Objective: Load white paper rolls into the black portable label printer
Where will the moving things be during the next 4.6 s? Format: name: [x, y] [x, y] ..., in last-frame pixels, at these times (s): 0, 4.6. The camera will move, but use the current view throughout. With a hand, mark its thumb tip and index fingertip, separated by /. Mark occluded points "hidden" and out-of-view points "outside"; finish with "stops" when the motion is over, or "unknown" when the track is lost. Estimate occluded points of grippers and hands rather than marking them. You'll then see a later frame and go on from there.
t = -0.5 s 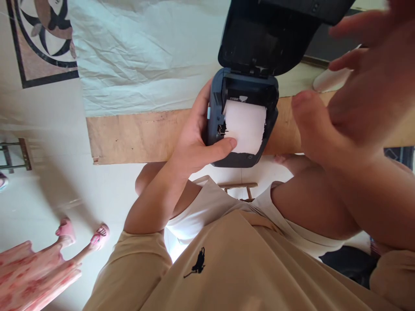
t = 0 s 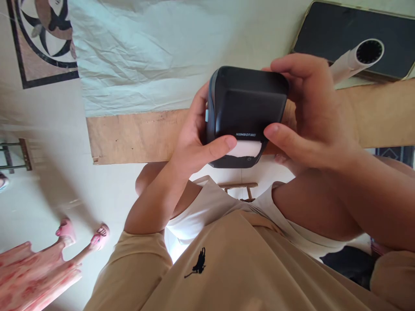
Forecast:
white paper roll with wide core: [353, 62] [265, 90]
left hand: [220, 144]/[225, 90] [219, 101]/[234, 101]
right hand: [262, 134]/[262, 75] [264, 112]/[259, 86]

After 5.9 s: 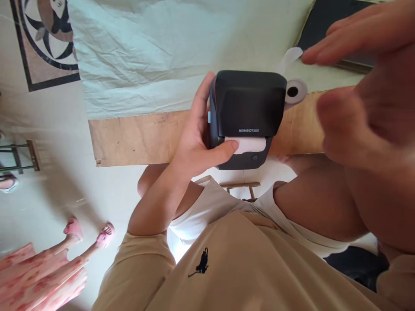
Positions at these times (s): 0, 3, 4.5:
black portable label printer: [245, 119] [241, 113] [240, 112]
white paper roll with narrow core: [292, 92] [292, 92] [290, 104]
left hand: [231, 144]/[223, 77] [212, 102]/[227, 107] [217, 97]/[233, 104]

